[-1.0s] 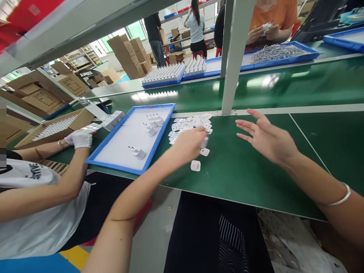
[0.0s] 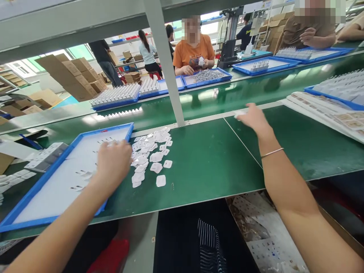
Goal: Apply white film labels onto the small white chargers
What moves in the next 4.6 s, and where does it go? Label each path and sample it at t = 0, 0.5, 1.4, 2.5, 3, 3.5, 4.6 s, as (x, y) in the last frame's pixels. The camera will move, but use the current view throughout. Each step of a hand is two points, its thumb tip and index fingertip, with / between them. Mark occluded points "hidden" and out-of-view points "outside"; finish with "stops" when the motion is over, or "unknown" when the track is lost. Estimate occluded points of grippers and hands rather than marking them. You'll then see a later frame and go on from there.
pair of white chargers: (122, 168) (97, 174) stops
white charger: (242, 114) (186, 156) (174, 155) stops
white film label: hidden hidden (189, 143) (179, 157) stops
left hand: (145, 155)/(141, 150) (192, 159)/(193, 149) (189, 160)/(185, 147) (189, 158)/(189, 148) stops
right hand: (235, 117)/(243, 109) (184, 155)/(179, 143) (186, 146)/(189, 137) (180, 158)/(188, 160) (180, 158)/(190, 159) (177, 159)/(189, 159) (176, 160)/(179, 152)

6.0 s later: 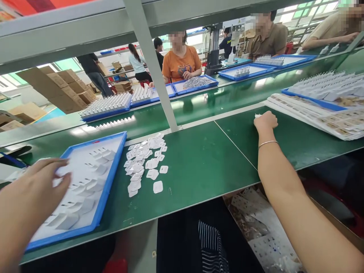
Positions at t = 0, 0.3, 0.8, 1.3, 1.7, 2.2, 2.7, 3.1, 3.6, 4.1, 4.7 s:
white charger: (259, 118) (188, 139) (178, 161) (174, 161) (168, 157) (168, 158) (172, 158) stops
white film label: hidden hidden hidden (180, 149) (179, 148) (182, 149) (176, 155) stops
left hand: (81, 176)/(82, 175) (178, 164)/(174, 145) (179, 164)/(184, 156) (177, 162)/(180, 156) (182, 161)/(178, 152) (178, 161)/(177, 152) (179, 164)/(178, 150) stops
right hand: (254, 119)/(263, 113) (188, 141)/(189, 128) (177, 148)/(180, 150) (182, 152)/(181, 147) (180, 148)/(184, 151) (180, 149)/(184, 153) (176, 158)/(182, 156) (174, 158)/(184, 157) (175, 159)/(185, 159) (173, 160)/(184, 157) (175, 161)/(186, 154)

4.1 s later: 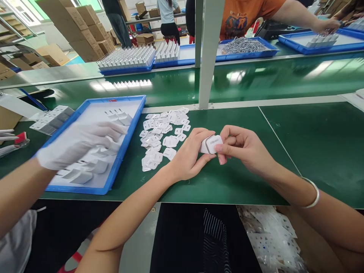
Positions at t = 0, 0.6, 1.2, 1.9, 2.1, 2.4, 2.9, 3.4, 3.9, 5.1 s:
white charger: (209, 145) (209, 146) (210, 148) (212, 151) (211, 150) (211, 150) (209, 147) (200, 153) (160, 150) (68, 183)
white film label: (214, 144) (214, 144) (214, 146) (214, 150) (214, 149) (214, 149) (211, 146) (200, 153) hidden hidden
left hand: (213, 155)/(218, 136) (214, 156)/(217, 136) (215, 157)/(219, 139) (216, 159)/(223, 142) (217, 160)/(222, 142) (216, 159)/(222, 142) (219, 168)/(220, 144) (216, 165)/(209, 151) (160, 136)/(170, 146) (75, 199)/(83, 169)
right hand: (212, 148)/(225, 147) (215, 150)/(229, 142) (213, 154)/(226, 145) (212, 155)/(223, 148) (213, 153)/(223, 147) (212, 152)/(223, 148) (216, 145)/(219, 145) (228, 118)/(217, 142) (225, 118)/(220, 135) (120, 184)/(113, 173)

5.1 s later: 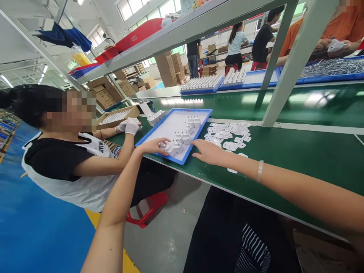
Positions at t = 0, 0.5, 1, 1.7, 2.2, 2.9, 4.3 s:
pair of white chargers: (183, 138) (183, 138) (183, 138) (181, 146) stops
white charger: (177, 147) (179, 148) (180, 154) stops
white charger: (189, 128) (189, 128) (189, 128) (189, 128) (189, 130) (170, 145) hidden
pair of white chargers: (194, 121) (194, 121) (194, 121) (194, 121) (194, 121) (188, 122) (168, 143)
left hand: (168, 155)/(170, 142) (175, 159)/(175, 148) (173, 159)/(176, 146) (173, 145)/(181, 144) (172, 148)/(182, 147) (169, 144)/(168, 147) (159, 145)/(157, 142)
right hand: (194, 155)/(191, 148) (178, 153)/(178, 144) (182, 161)/(177, 152) (189, 150)/(185, 145) (183, 129)/(185, 125) (176, 122)/(178, 120) (156, 142)/(162, 145)

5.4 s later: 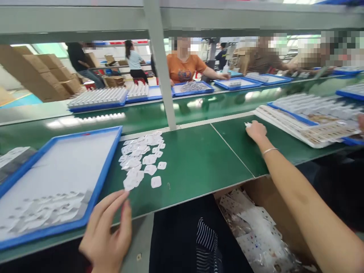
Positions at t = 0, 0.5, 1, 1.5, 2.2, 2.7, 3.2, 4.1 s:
white charger: (249, 127) (161, 205) (135, 208) (143, 196) (150, 197) (143, 200) (137, 203) (147, 197)
white film label: hidden hidden (158, 185) (155, 181) (159, 182) (153, 192) (148, 190) (148, 194)
left hand: (132, 206)/(133, 195) (165, 207)/(161, 192) (149, 200)/(139, 199) (154, 197)/(144, 189) (165, 198)/(153, 185) (153, 192)/(152, 194) (149, 193)/(147, 197) (157, 201)/(148, 190)
right hand: (233, 123)/(234, 115) (159, 208)/(148, 181) (161, 190)/(159, 184) (153, 185)/(150, 178) (152, 180)/(153, 179) (149, 192)/(153, 191) (149, 191)/(149, 187) (148, 194)/(152, 191)

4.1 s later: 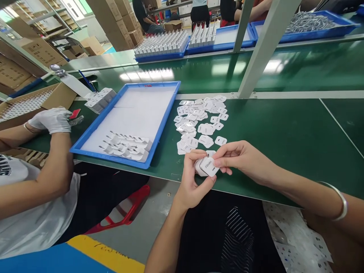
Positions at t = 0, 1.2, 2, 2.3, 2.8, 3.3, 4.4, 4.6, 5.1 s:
white charger: (204, 167) (206, 168) (209, 171) (208, 172) (199, 175) (197, 174) (200, 174) (200, 175) (190, 162)
white film label: (209, 166) (210, 167) (213, 171) (212, 172) (200, 174) (197, 173) (200, 173) (200, 174) (190, 160)
white charger: hidden hidden hidden hidden hidden hidden (356, 101) (239, 141) (202, 151)
left hand: (214, 176)/(206, 160) (218, 180)/(208, 162) (220, 185)/(213, 166) (220, 187)/(212, 167) (206, 177)/(205, 168) (205, 168)/(201, 164) (212, 175)/(213, 168) (213, 177)/(213, 154) (208, 160)/(193, 143)
right hand: (212, 167)/(213, 164) (211, 168)/(213, 163) (212, 170)/(218, 161) (211, 170)/(214, 161) (209, 162)/(209, 164) (217, 138)/(221, 143) (324, 107)/(340, 96) (242, 147)/(242, 136) (210, 155)/(211, 151)

